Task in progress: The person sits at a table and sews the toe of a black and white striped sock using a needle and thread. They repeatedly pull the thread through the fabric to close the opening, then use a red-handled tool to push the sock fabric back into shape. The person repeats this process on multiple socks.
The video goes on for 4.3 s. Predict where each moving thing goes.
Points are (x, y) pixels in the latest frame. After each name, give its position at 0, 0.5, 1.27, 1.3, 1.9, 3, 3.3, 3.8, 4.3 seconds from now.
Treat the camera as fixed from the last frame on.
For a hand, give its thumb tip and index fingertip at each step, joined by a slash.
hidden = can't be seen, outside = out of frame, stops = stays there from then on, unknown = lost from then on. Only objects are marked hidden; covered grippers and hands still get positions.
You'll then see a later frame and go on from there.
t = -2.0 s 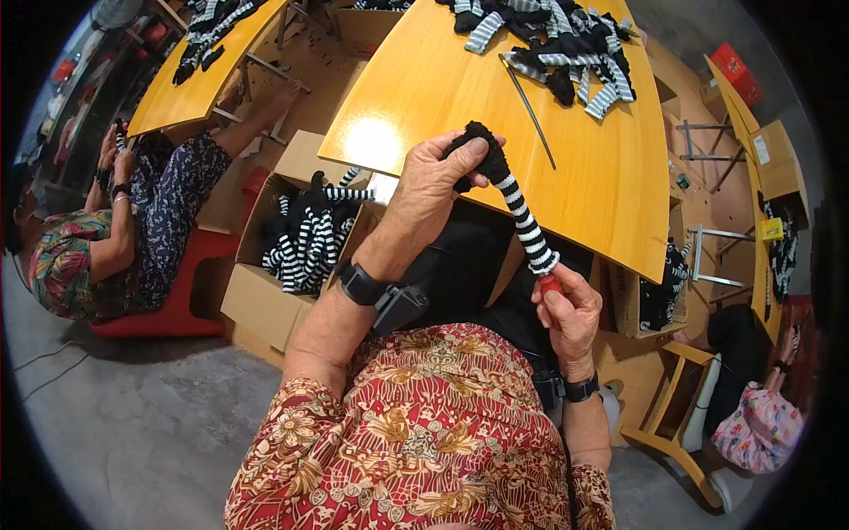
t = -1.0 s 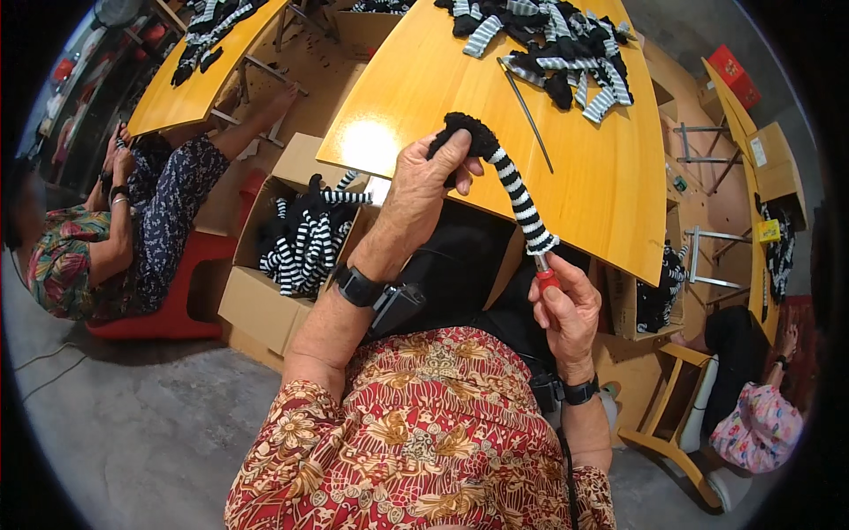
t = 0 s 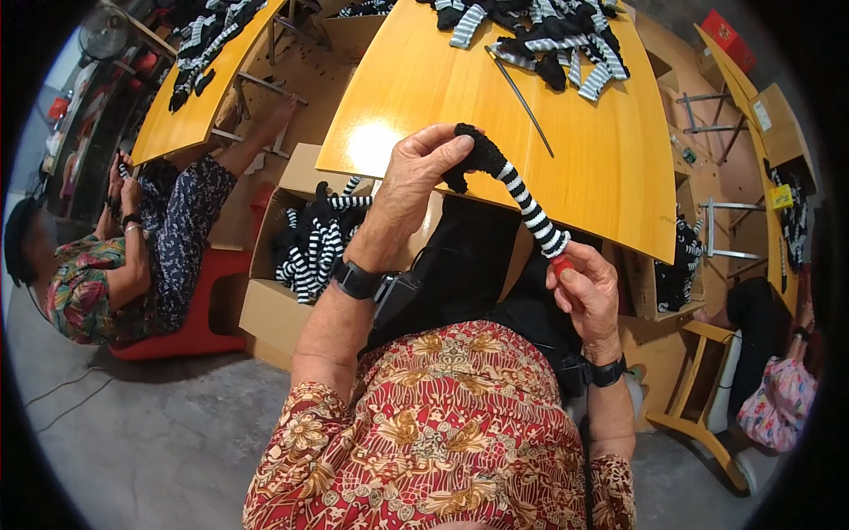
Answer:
black and white striped sock: (512, 182) (461, 156) (487, 165) (487, 167) (518, 212) (488, 245) (502, 227) (531, 208) (345, 185)
red-handled screwdriver: (560, 261) (601, 255) (546, 164) stops
left hand: (463, 138)/(474, 131) (423, 121)/(431, 115) (442, 142)/(452, 126) (441, 143)/(451, 127) (483, 167)/(483, 137) (478, 182)/(507, 179) (510, 233)/(519, 223) (488, 259)/(498, 249) (304, 224)/(306, 206)
right hand: (567, 269)/(559, 242) (615, 280)/(610, 256) (563, 205)/(557, 172) (561, 205)/(554, 172) (524, 194)/(521, 192) (513, 219)/(511, 200) (538, 206)/(539, 193) (561, 176)/(560, 176) (608, 126)/(604, 121)

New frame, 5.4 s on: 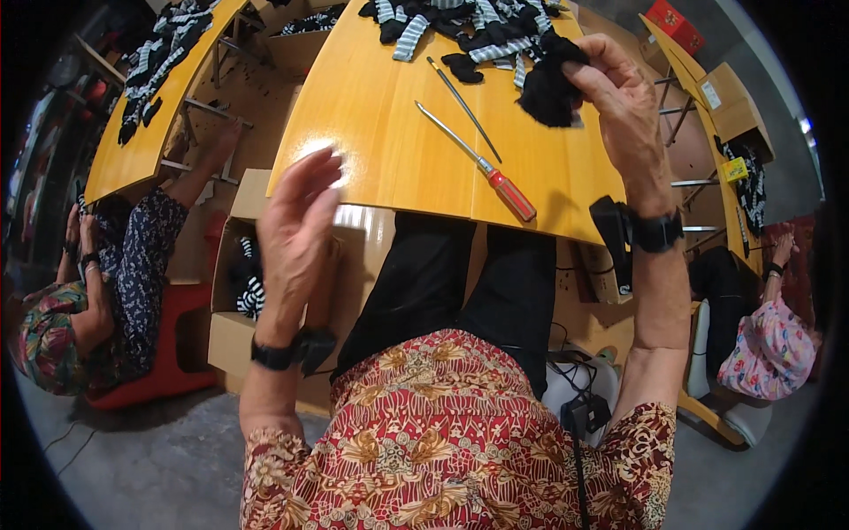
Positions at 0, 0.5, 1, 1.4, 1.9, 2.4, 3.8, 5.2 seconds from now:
inside-out striped sock: (547, 82) (505, 213) (546, 224) (555, 221) (557, 214) (557, 213) (560, 208) (564, 209)
left hand: (333, 187)/(329, 150) (466, 249)/(471, 240) (521, 240)/(526, 235) (530, 232)/(534, 218) (530, 248)/(524, 229) (528, 236)/(523, 236) (533, 245)/(536, 237) (540, 241)/(539, 230)
right hand: (572, 66)/(565, 54) (554, 171)/(549, 172) (534, 269)/(544, 250) (531, 267)/(540, 260) (542, 247)/(539, 248) (539, 246)/(536, 245) (549, 252)/(554, 243) (549, 246)/(555, 244)

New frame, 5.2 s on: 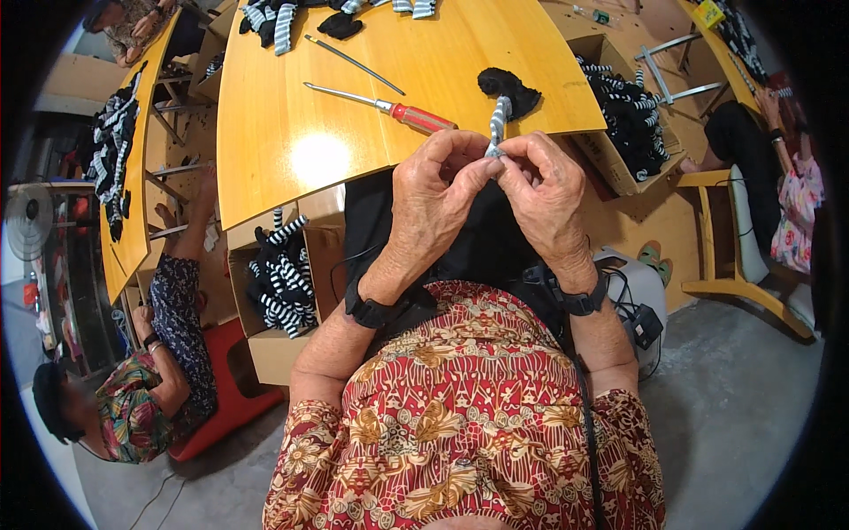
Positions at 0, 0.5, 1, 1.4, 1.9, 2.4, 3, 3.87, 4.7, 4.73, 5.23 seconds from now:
inside-out striped sock: (501, 111) (496, 118) (492, 121) (495, 133) (485, 141) (480, 148) (491, 140) (495, 161) (486, 165) (485, 166) (504, 165)
left hand: (487, 159)/(483, 146) (470, 159)/(467, 152) (461, 159)/(464, 158) (472, 157)/(473, 156) (475, 164)/(479, 167) (461, 153)/(463, 154) (482, 152)/(482, 146) (480, 158)/(490, 161) (471, 174)/(471, 167) (472, 175)/(471, 170) (473, 182)/(480, 172)
right hand: (502, 159)/(508, 154) (486, 162)/(494, 163) (478, 168)/(487, 167) (492, 169)/(486, 170) (499, 156)/(497, 158) (495, 159)/(493, 165) (497, 154)/(501, 155) (504, 153)/(507, 155) (502, 163)/(502, 158) (500, 160)/(500, 156) (509, 146)/(510, 150)

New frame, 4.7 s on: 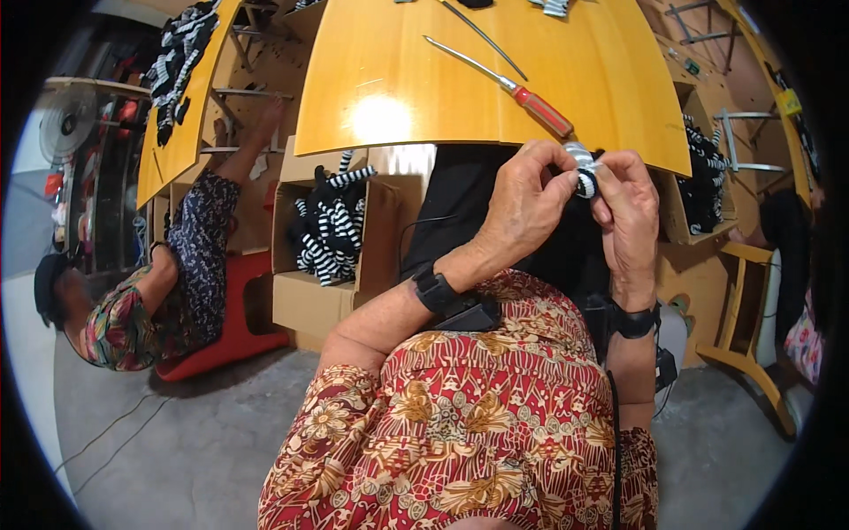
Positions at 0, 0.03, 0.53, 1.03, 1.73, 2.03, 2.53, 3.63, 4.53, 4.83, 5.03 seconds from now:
inside-out striped sock: (584, 170) (584, 170) (601, 175) (582, 169) (566, 174) (571, 185) (564, 180) (565, 190) (570, 180) (570, 169) (566, 167)
left hand: (567, 173)/(568, 167) (568, 174)/(568, 170) (571, 180)/(579, 173) (571, 169)/(573, 165) (559, 168)/(558, 167) (567, 181)/(568, 176) (560, 169)/(558, 169) (562, 182)/(554, 181) (563, 173)/(558, 172) (564, 166)/(557, 164) (561, 165)/(551, 158)
right hand: (600, 172)/(601, 168) (599, 169)/(600, 165) (610, 159)/(609, 163) (595, 161)/(595, 165) (578, 168)/(577, 170) (584, 172)/(582, 174) (581, 169)/(578, 173) (580, 184)/(580, 185) (586, 181)/(585, 184) (586, 172)/(586, 175) (578, 176)/(580, 181)

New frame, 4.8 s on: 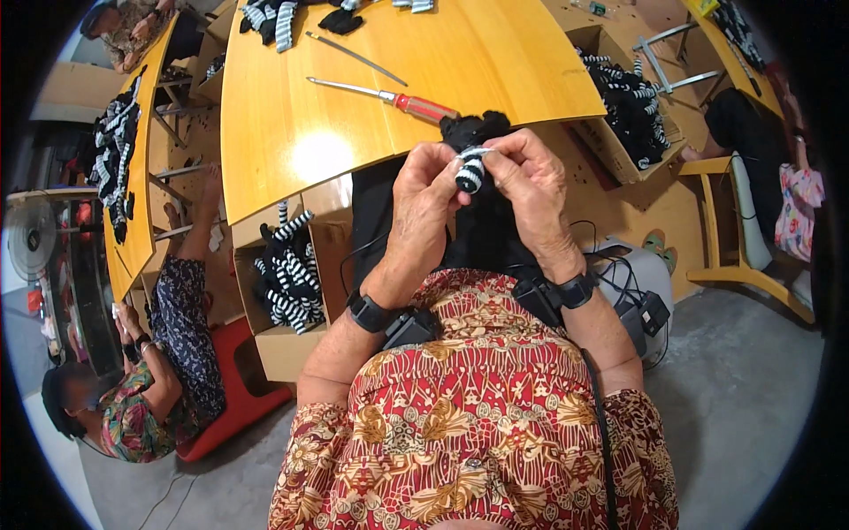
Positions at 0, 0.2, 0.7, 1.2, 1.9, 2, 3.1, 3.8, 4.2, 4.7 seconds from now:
inside-out striped sock: (471, 159) (467, 158) (474, 176) (480, 203) (471, 206) (471, 198) (463, 190) (472, 205) (459, 205) (472, 183)
left hand: (463, 159)/(457, 158) (459, 159)/(448, 156) (465, 166)/(459, 165) (476, 179)/(472, 167) (464, 182)/(461, 167) (461, 179)/(458, 165) (448, 173)/(446, 173) (466, 193)/(463, 181) (455, 193)/(452, 185) (450, 173)/(450, 170)
right hand: (488, 156)/(490, 159) (483, 163)/(487, 166) (494, 163)/(495, 149) (487, 190)/(483, 176) (489, 191)/(493, 188) (490, 189)/(493, 186) (479, 189)/(486, 191) (485, 192)/(485, 185) (478, 198)/(479, 188) (483, 174)/(484, 176)

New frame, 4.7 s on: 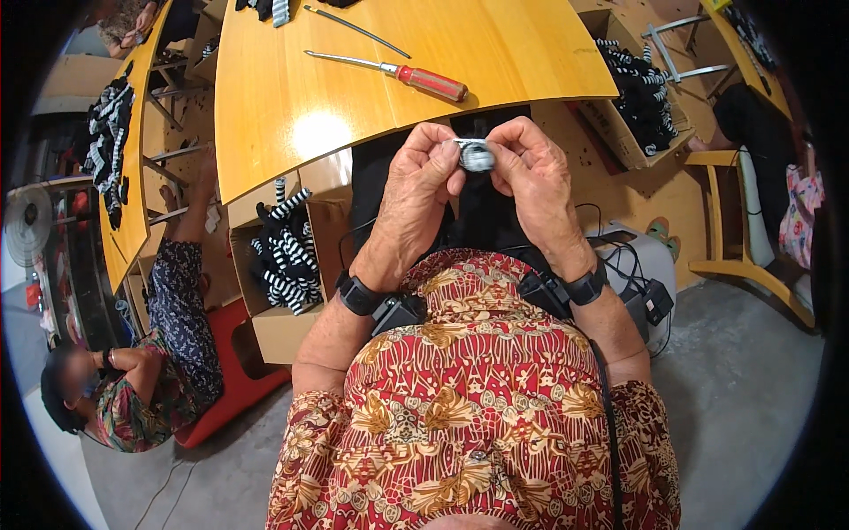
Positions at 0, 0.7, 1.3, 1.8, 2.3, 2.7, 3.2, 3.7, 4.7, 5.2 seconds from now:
inside-out striped sock: (476, 155) (475, 169) (474, 164) (476, 153) (461, 166) (483, 159) (472, 172) (465, 164) (491, 160) (455, 156)
left hand: (453, 144)/(453, 141) (459, 157)/(459, 148) (465, 152)/(469, 149) (456, 143)/(457, 137) (451, 142)/(452, 140) (462, 147)/(465, 141) (468, 152)/(466, 147) (461, 141)/(461, 138) (467, 150)/(469, 149) (461, 145)/(452, 141)

